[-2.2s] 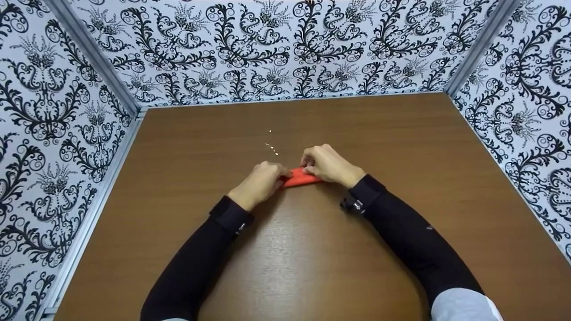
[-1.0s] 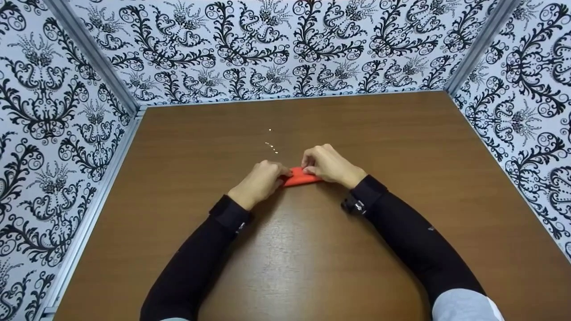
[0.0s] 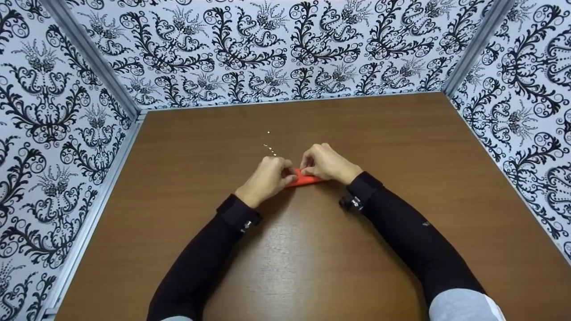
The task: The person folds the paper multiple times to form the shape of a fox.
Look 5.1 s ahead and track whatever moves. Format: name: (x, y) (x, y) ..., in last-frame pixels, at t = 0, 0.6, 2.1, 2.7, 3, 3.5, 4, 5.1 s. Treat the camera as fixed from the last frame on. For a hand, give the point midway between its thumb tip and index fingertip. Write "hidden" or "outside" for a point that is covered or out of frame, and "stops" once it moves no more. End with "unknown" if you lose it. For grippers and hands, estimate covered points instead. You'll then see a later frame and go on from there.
left hand: (297, 179) (300, 185) (284, 193) (287, 190) (293, 185) (295, 188) stops

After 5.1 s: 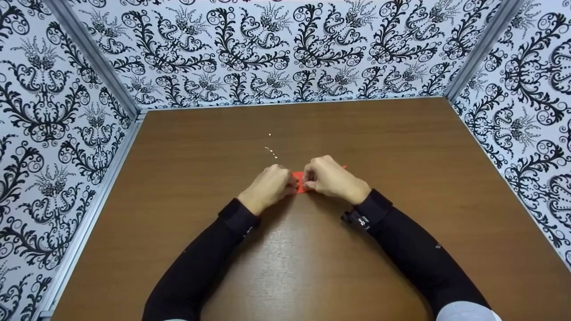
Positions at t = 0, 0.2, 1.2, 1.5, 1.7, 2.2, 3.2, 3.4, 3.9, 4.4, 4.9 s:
right hand: (305, 188) (305, 191) (307, 191) (309, 191) (311, 191) (320, 189) (335, 187) (337, 177) (343, 166) (342, 169) (344, 164)

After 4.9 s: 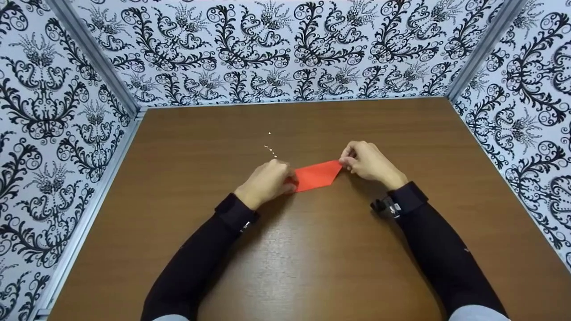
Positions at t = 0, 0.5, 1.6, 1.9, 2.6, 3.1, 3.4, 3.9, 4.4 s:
red origami paper: (308, 177) (304, 176) (306, 159) (306, 158) (306, 150) (314, 144) (317, 142) (317, 148) (318, 152)
left hand: (297, 189) (302, 166) (298, 160) (297, 159) (303, 149) (309, 145) (310, 148) (311, 153) (313, 157)
right hand: (344, 163) (341, 160) (342, 151) (342, 149) (338, 139) (321, 156) (324, 159) (324, 160) (328, 153)

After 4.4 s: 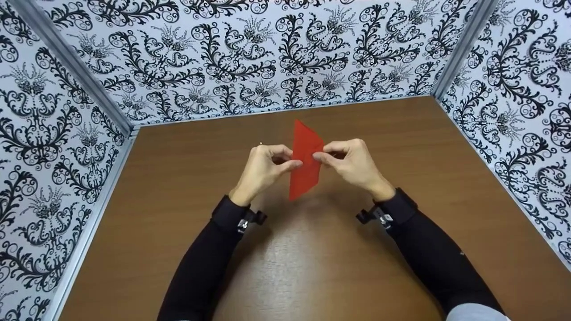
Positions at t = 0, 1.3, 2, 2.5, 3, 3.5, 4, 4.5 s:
red origami paper: (306, 160) (301, 151) (302, 147) (301, 153) (300, 172) (297, 180) (299, 185) (306, 185)
left hand: (301, 165) (297, 155) (296, 153) (295, 157) (298, 168) (296, 170) (294, 175) (302, 199)
right hand: (316, 160) (306, 177) (308, 174) (321, 146) (328, 138) (325, 154) (332, 164) (333, 169)

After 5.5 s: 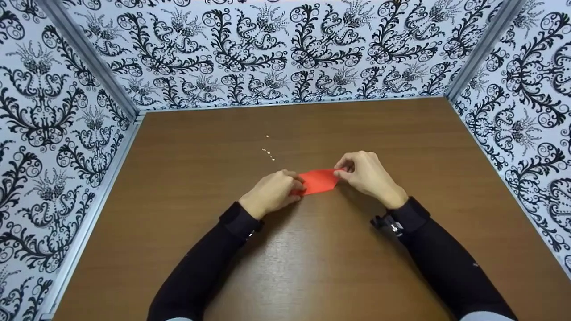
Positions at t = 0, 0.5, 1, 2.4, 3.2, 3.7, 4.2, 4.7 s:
right hand: (336, 173) (328, 182) (323, 196) (318, 209) (317, 209) (316, 210) (316, 211) (319, 199)

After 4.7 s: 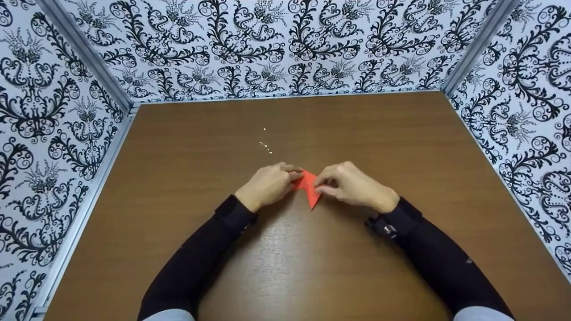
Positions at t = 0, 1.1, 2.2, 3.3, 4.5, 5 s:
right hand: (316, 192) (308, 172) (313, 176) (327, 183) (322, 175) (313, 181)

